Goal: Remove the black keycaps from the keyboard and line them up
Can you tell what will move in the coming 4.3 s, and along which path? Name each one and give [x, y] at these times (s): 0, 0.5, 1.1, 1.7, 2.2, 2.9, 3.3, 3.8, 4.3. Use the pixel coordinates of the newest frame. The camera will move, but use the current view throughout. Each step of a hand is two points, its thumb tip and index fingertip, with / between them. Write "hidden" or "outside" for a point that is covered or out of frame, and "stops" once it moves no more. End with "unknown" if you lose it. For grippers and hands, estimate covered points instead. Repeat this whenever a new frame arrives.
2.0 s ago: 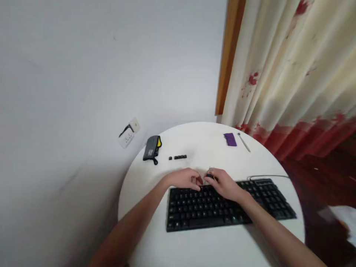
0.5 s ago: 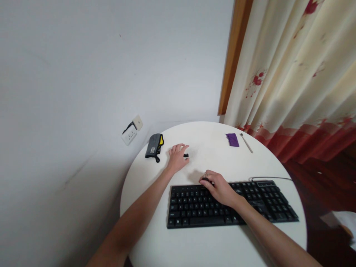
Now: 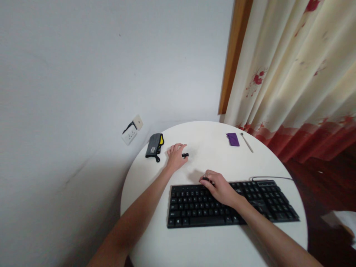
wire keycap puller: [207, 179] [207, 177] [205, 179] [216, 166] [219, 164] [215, 170] [208, 159] [197, 152] [195, 152]
black keycap: hidden hidden hidden [207, 176] [209, 175] [204, 169] [199, 162] [192, 156] [192, 155]
left hand: [186, 157]/[187, 146] [187, 157]/[189, 152] [199, 183]/[200, 183] [208, 180]/[209, 175] [211, 177]/[214, 175] [206, 173]/[204, 170] [188, 157]/[190, 156] [164, 145]/[169, 146] [165, 145]/[169, 146]
right hand: [202, 181]/[200, 186] [202, 178]/[201, 183] [200, 181]/[202, 187] [212, 165]/[209, 171] [215, 162]/[211, 167] [206, 173]/[204, 170] [200, 164]/[199, 164] [194, 157]/[194, 155] [194, 157]/[192, 154]

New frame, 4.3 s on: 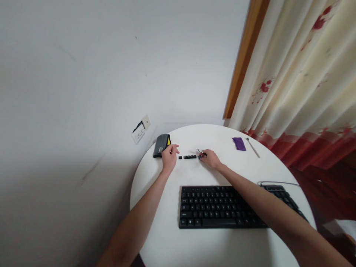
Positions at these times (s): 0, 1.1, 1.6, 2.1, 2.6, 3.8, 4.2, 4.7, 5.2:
wire keycap puller: [203, 154] [203, 154] [202, 153] [220, 155] [225, 177] [228, 169] [228, 169] [229, 170] [227, 177]
left hand: [176, 146]/[179, 147] [176, 146]/[180, 147] [177, 147]/[180, 148] [185, 149]/[187, 150] [198, 158]/[200, 161] [218, 184]/[219, 178] [218, 181]/[223, 181] [220, 183]/[222, 182] [217, 179]/[215, 172]
right hand: [202, 159]/[200, 156] [201, 158]/[199, 156] [201, 159]/[199, 155] [220, 151]/[213, 155] [218, 178]/[217, 183] [224, 168]/[220, 175] [223, 168]/[218, 174] [224, 168]/[220, 177] [222, 175]/[215, 173]

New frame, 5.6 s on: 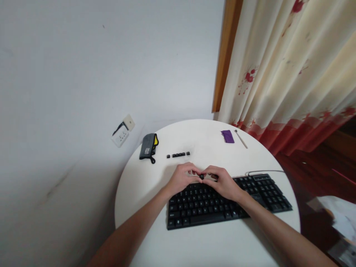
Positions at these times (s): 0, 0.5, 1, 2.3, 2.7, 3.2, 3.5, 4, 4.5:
wire keycap puller: [212, 176] [200, 152] [196, 150] [195, 150] [205, 141] [201, 150] [197, 151] stops
black keycap: [202, 177] [196, 156] [193, 153] stops
left hand: [205, 181]/[202, 175] [170, 149]/[176, 155] [167, 148]/[173, 155] [168, 148]/[174, 155] [164, 146]/[170, 153] stops
right hand: [204, 181]/[200, 177] [199, 157]/[199, 157] [195, 155]/[194, 154] [193, 156]/[193, 154] [202, 144]/[199, 141] [199, 154]/[199, 157] [196, 155]/[197, 157] stops

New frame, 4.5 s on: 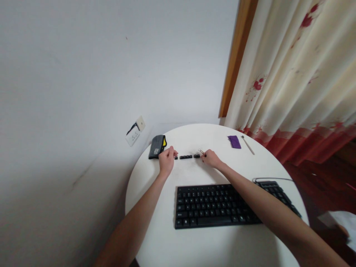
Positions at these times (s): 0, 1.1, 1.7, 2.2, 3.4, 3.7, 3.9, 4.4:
wire keycap puller: [204, 154] [224, 178] [221, 174] [228, 168] [228, 171] [225, 178] [223, 179] [210, 153]
black keycap: hidden hidden hidden [218, 177] [213, 176] [212, 175] [212, 176] [206, 157]
left hand: [173, 147]/[177, 154] [179, 149]/[183, 157] [186, 153]/[189, 161] [211, 175]/[212, 172] [214, 178]/[216, 176] [213, 178]/[214, 173] [213, 180]/[212, 173] [183, 151]/[188, 156]
right hand: [203, 157]/[203, 160] [218, 180]/[217, 184] [217, 177]/[218, 185] [222, 167]/[218, 172] [223, 171]/[217, 171] [218, 178]/[213, 174] [215, 180]/[211, 177] [209, 158]/[209, 157]

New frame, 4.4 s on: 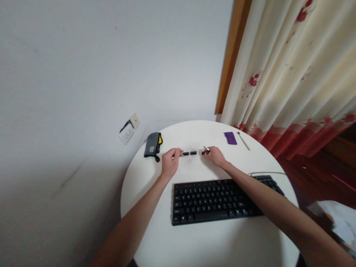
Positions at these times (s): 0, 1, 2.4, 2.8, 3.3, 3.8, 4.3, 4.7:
wire keycap puller: [207, 150] [202, 149] [223, 163] [226, 171] [225, 173] [223, 166] [219, 160] [218, 165]
black keycap: hidden hidden hidden hidden hidden [220, 179] [207, 170] [207, 172]
left hand: [179, 149]/[184, 153] [178, 148]/[182, 154] [178, 148]/[182, 153] [182, 150]/[185, 155] [182, 150]/[185, 155] [191, 156]/[193, 161] [208, 173]/[208, 169] [207, 175]/[211, 171]
right hand: [206, 155]/[205, 154] [201, 154]/[200, 153] [220, 161]/[215, 165] [219, 172]/[219, 177] [218, 174]/[218, 179] [219, 166]/[219, 174] [213, 159]/[209, 166] [213, 164]/[208, 169]

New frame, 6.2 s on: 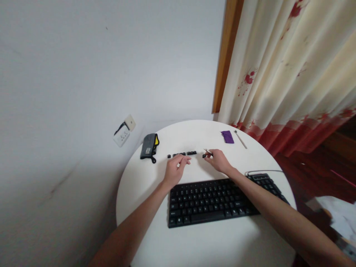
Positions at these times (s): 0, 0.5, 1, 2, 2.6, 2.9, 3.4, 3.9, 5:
wire keycap puller: [210, 154] [202, 149] [202, 149] [226, 147] [228, 172] [226, 169] [225, 161] [211, 160] [212, 172]
black keycap: hidden hidden hidden hidden hidden hidden [219, 173] [201, 172] [201, 170]
left hand: [187, 158]/[191, 162] [177, 152]/[182, 156] [177, 152]/[181, 157] [171, 149]/[176, 154] [176, 151]/[180, 156] [177, 152]/[181, 156] [187, 157]/[189, 161] [202, 174]/[206, 171] [204, 175]/[200, 170]
right hand: [206, 159]/[205, 158] [201, 154]/[200, 153] [200, 154]/[199, 153] [224, 147]/[217, 148] [221, 174]/[221, 177] [220, 171]/[221, 176] [221, 160]/[220, 167] [206, 160]/[203, 167] [204, 174]/[200, 170]

